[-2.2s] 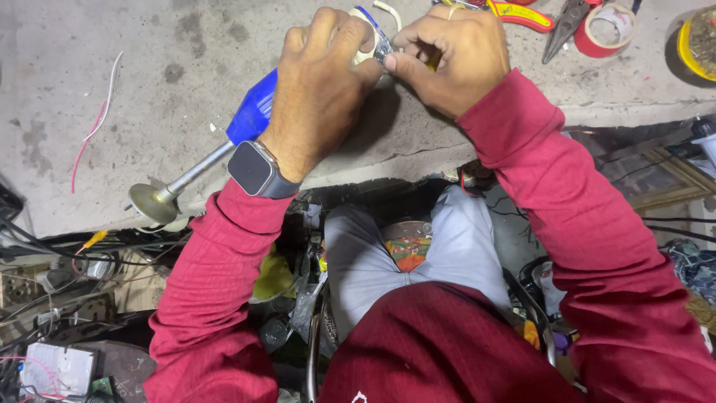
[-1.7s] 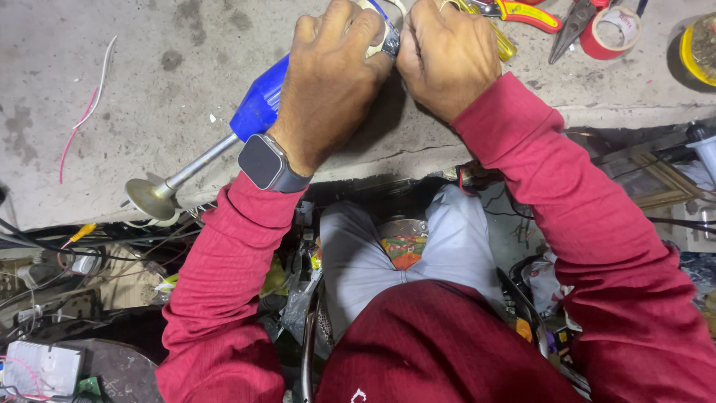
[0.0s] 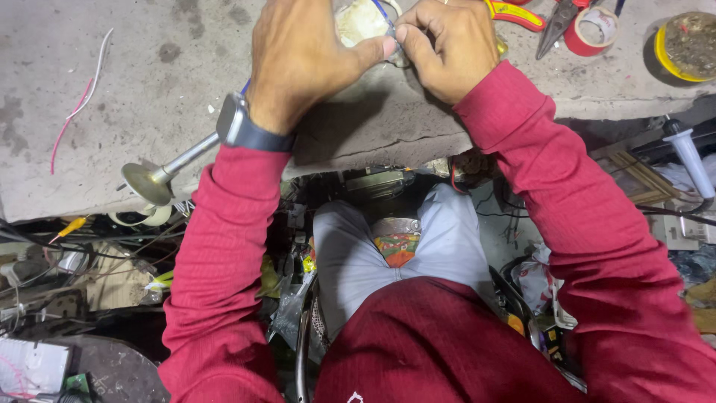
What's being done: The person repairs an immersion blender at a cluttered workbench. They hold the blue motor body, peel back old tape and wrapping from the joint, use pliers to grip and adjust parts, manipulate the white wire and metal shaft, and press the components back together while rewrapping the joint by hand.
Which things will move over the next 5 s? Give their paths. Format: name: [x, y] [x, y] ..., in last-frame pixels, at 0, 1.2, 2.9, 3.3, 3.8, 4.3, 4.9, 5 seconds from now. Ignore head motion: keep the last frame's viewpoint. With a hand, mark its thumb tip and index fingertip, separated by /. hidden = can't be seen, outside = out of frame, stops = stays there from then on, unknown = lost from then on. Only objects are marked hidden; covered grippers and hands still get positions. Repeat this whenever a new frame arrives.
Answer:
blue and white immersion blender: [255, 95] [260, 97] [264, 108] [264, 57] [257, 61] stops
left hand: [384, 49]/outside [379, 82]/[360, 24] [380, 90]/[365, 23] [361, 68]/[365, 3] [359, 77]/[356, 15] [359, 74]/[355, 33] stops
right hand: [407, 31]/[408, 37] [403, 44]/[414, 34] [449, 6]/[449, 19] [460, 24]/[447, 25] [397, 73]/[403, 45] [420, 33]/[423, 40] [399, 60]/[409, 64] [399, 56]/[414, 65]

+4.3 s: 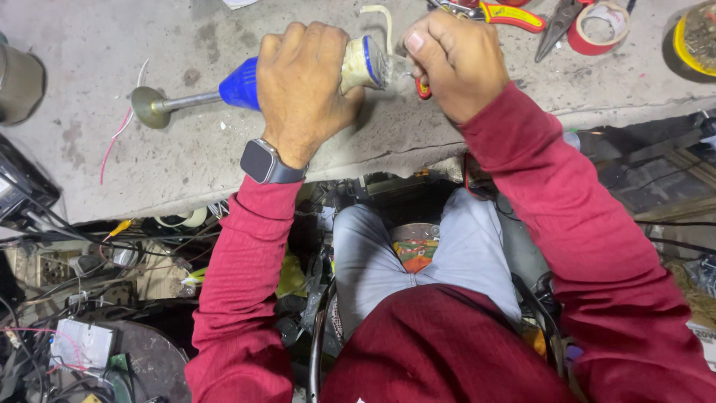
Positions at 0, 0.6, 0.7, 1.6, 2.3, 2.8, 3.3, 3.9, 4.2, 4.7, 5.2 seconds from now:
blue and white immersion blender: [253, 85] [252, 82] [252, 85] [255, 88] [255, 97] [249, 110] [244, 113] [282, 113] [285, 105] [258, 123] [291, 124]
strip of clear tape: hidden hidden hidden hidden hidden [396, 72] [383, 88] [379, 83] [376, 81] [373, 77] [326, 63]
left hand: [353, 86]/[343, 49] [358, 85]/[343, 42] [358, 89]/[341, 45] [354, 81]/[345, 52] [354, 102]/[343, 79] [372, 141]/[345, 95] [378, 123]/[358, 59] [404, 83]/[392, 85] [409, 87]/[399, 96] [366, 51]/[361, 48] [276, 47]/[278, 58]
right hand: [406, 44]/[412, 50] [391, 71]/[403, 73] [391, 66]/[408, 73] [392, 63]/[404, 60] unknown

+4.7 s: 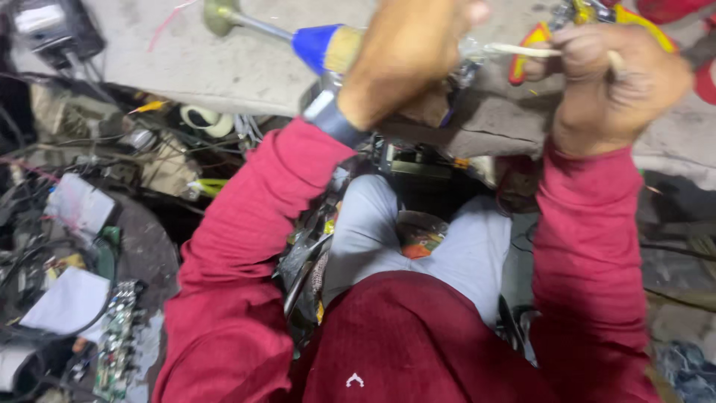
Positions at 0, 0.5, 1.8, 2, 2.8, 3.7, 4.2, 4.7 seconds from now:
blue and white immersion blender: [333, 50] [368, 63] [349, 52] [346, 52] [317, 52] [357, 41] [368, 48] [340, 52]
strip of clear tape: [470, 47] [424, 15] [480, 65] [484, 68] [450, 43] [404, 118] [384, 107] [405, 91]
left hand: [476, 15]/[472, 10] outside [464, 88]/[463, 61] [467, 87]/[468, 58] [463, 48]/[480, 20] [377, 157]/[382, 145] [371, 111]/[364, 85] [398, 93]/[404, 92]
right hand: [584, 61]/[571, 55] [592, 38]/[566, 46] [466, 108]/[468, 71] [466, 113]/[460, 76] [451, 104]/outside [477, 19]/[476, 3] [517, 3]/outside [435, 92]/[474, 41]

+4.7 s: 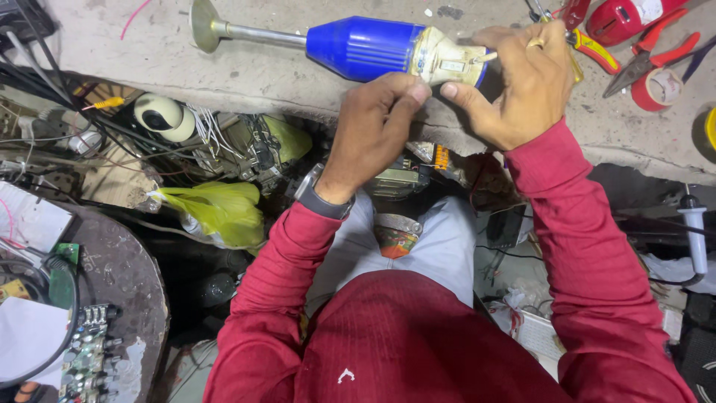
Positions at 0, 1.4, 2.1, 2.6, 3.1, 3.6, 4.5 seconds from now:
blue and white immersion blender: [360, 48] [367, 23] [334, 20] [350, 25] [357, 35] [391, 8] [387, 13]
strip of clear tape: [423, 87] hidden [418, 36] [406, 97] [403, 134] [297, 199] [373, 67]
left hand: [419, 88]/[419, 89] [411, 67]/[443, 13] [413, 40]/[419, 25] [406, 57]/[398, 63] [394, 121]/[391, 128] [274, 172]/[281, 183] [396, 55]/[375, 44]
right hand: [446, 90]/[484, 46] [454, 28]/[484, 49] [415, 92]/[449, 32] [422, 96]/[443, 44] [412, 94]/[438, 45] [408, 101]/[454, 13] [539, 14]/[557, 9]

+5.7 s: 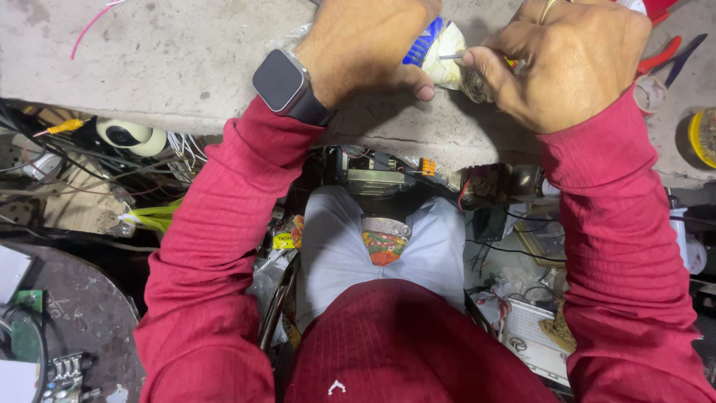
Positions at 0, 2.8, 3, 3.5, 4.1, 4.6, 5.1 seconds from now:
blue and white immersion blender: [416, 45] [326, 39] [332, 33] [368, 53] [375, 61] stops
strip of clear tape: hidden hidden hidden [423, 25] [422, 1] [435, 2] [450, 3]
yellow-handled screwdriver: [509, 62] [573, 31] [559, 31] stops
left hand: [428, 100]/[423, 24] outside outside [447, 30]/outside [411, 25]/outside [440, 31]/outside [433, 18]/[430, 2]
right hand: [482, 59]/[507, 52] [412, 89]/[462, 49] [424, 30]/[438, 18] [437, 20]/[446, 22] outside/[449, 4] [436, 12]/[439, 17] [463, 15]/outside

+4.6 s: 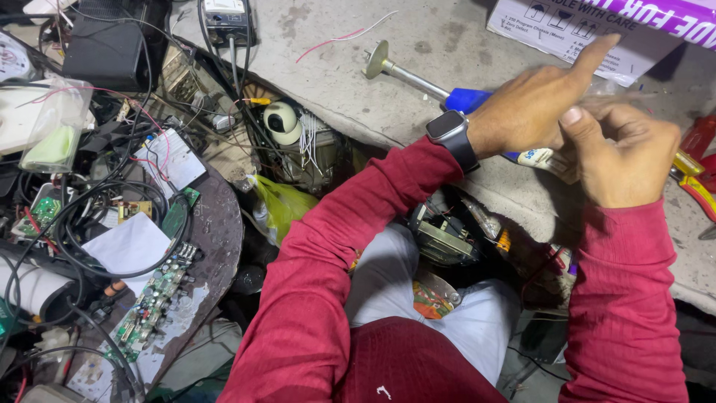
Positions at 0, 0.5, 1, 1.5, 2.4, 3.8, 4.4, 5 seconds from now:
blue and white immersion blender: [475, 106] [475, 106] [475, 106] [475, 106] [475, 106] [508, 162] [502, 124] [502, 124]
strip of clear tape: [573, 111] [586, 115] [576, 126] [548, 123] [561, 129] hidden [565, 152] [567, 173]
left hand: [568, 134]/[614, 27] [567, 122]/[568, 110] [562, 111]/[577, 101] [540, 117]/[579, 97] [543, 126]/[556, 109] [541, 201]/[536, 135] [547, 172]/[575, 120] [567, 214]/[581, 125]
right hand: [572, 117]/[572, 122] [595, 127]/[594, 113] [697, 118]/[608, 116] [565, 127]/[580, 115] [566, 135]/[565, 124] unknown

